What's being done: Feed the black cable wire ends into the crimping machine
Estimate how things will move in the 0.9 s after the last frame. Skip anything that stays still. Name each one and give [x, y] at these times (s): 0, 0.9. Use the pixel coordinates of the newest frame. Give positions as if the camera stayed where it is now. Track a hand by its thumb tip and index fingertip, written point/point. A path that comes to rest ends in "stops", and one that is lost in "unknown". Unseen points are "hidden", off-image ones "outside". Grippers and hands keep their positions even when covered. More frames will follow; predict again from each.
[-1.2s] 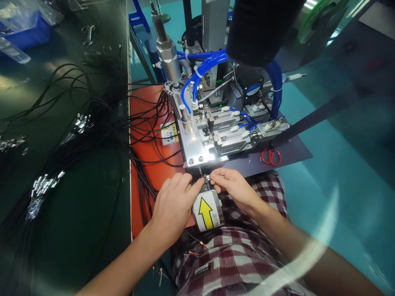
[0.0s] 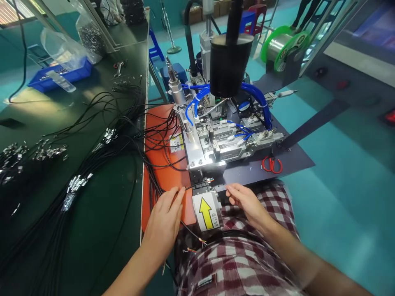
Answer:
left hand: [181, 207]/[185, 189] [173, 204]/[179, 206]
right hand: [227, 185]/[228, 194] [229, 196]/[232, 205]

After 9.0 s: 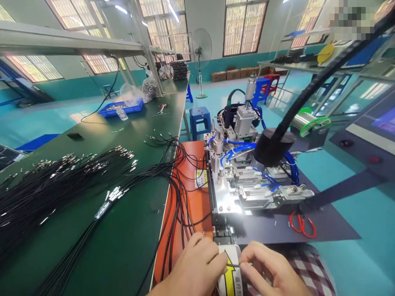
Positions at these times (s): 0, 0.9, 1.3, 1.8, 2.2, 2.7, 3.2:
black cable with stripped wire ends: [232, 265] [230, 260] [238, 243] [238, 243] [236, 247] [235, 248] [235, 250]
left hand: [224, 266]/[222, 269] [232, 268]/[236, 250] [240, 246]/[243, 244] [239, 244]/[239, 249] [236, 250]/[233, 256] stops
right hand: [242, 261]/[244, 273] [237, 254]/[240, 269] [243, 241]/[245, 253] [247, 237]/[250, 252] [248, 245]/[250, 254] [241, 248]/[242, 250] [241, 252]/[245, 260]

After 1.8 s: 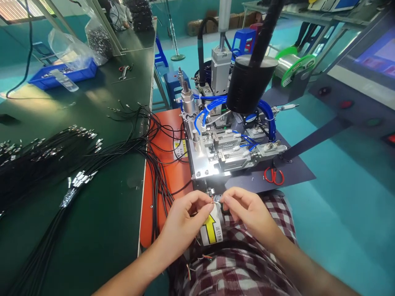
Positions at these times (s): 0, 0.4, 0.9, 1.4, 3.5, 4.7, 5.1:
black cable with stripped wire ends: [213, 203] [211, 207] [211, 208] [210, 210] hidden [203, 201] [204, 205]
left hand: [214, 204]/[215, 208] [212, 209]/[209, 215] stops
right hand: [222, 197]/[225, 208] [222, 203]/[224, 210] [216, 207]/[217, 208] [215, 211]/[220, 216] unknown

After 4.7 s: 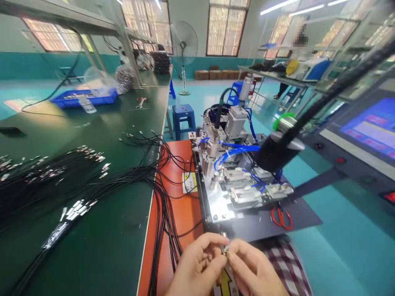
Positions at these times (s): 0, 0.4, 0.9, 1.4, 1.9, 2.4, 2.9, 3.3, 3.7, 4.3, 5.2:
black cable with stripped wire ends: [224, 252] [228, 258] [228, 262] [229, 259] [230, 261] [230, 259] [230, 256] [232, 264] [232, 265] [232, 264] [233, 261]
left hand: [233, 258]/[231, 249] [234, 258]/[237, 254] [233, 265]/[233, 256] [236, 264]/[230, 259] [238, 261]/[231, 259] [237, 258]/[230, 258] [236, 258]/[227, 255] [240, 267]/[232, 264] [240, 269]/[232, 263] [240, 269]/[231, 263] [238, 263]/[229, 263]
right hand: [227, 254]/[230, 269] [229, 256]/[229, 269] [230, 258]/[233, 274] [227, 259]/[232, 282] [233, 259]/[231, 261] [233, 252]/[236, 264] [237, 253]/[236, 257] [237, 250]/[236, 258] [237, 258]/[237, 264] [238, 255]/[237, 258] [234, 262]/[239, 271]

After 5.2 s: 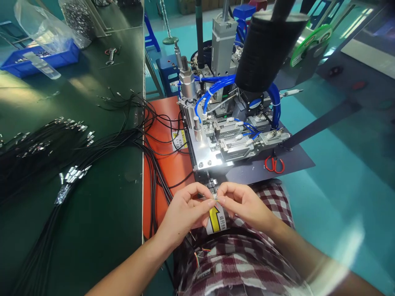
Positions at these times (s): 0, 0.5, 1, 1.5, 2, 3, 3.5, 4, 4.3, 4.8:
black cable with stripped wire ends: [214, 198] [213, 197] [216, 202] [212, 198] [211, 196] [214, 206] [214, 202] [213, 200] stops
left hand: [217, 198]/[211, 200] [218, 198]/[211, 200] [221, 204]/[213, 204] [214, 195]/[211, 200] [213, 194]/[209, 200] [217, 208]/[211, 210] [218, 206]/[211, 207] [217, 204]/[212, 206] [216, 202]/[211, 205] [215, 197]/[211, 202]
right hand: [215, 198]/[220, 204] [215, 195]/[219, 199] [216, 196]/[222, 203] [218, 191]/[219, 195] [215, 196]/[216, 198] [216, 200]/[216, 207] [219, 195]/[219, 199] [219, 201]/[218, 204] [219, 203]/[218, 205] [224, 196]/[222, 197]

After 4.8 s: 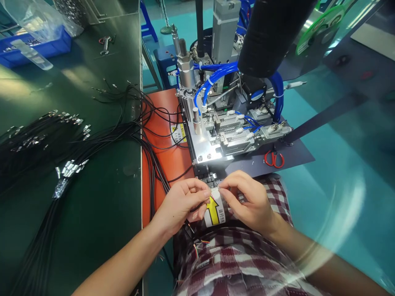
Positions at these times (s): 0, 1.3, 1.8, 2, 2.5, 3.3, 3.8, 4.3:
left hand: [214, 191]/[210, 196] [216, 193]/[217, 194] [217, 193]/[213, 192] [218, 191]/[212, 194] [214, 188]/[210, 194] [218, 194]/[216, 192] [216, 193]/[215, 191] [214, 189]/[211, 191]
right hand: [223, 190]/[221, 191] [221, 194]/[217, 194] [220, 193]/[218, 196] [220, 193]/[218, 197] [215, 190]/[215, 193] [219, 190]/[219, 196] [217, 189]/[218, 196] [215, 188]/[217, 196]

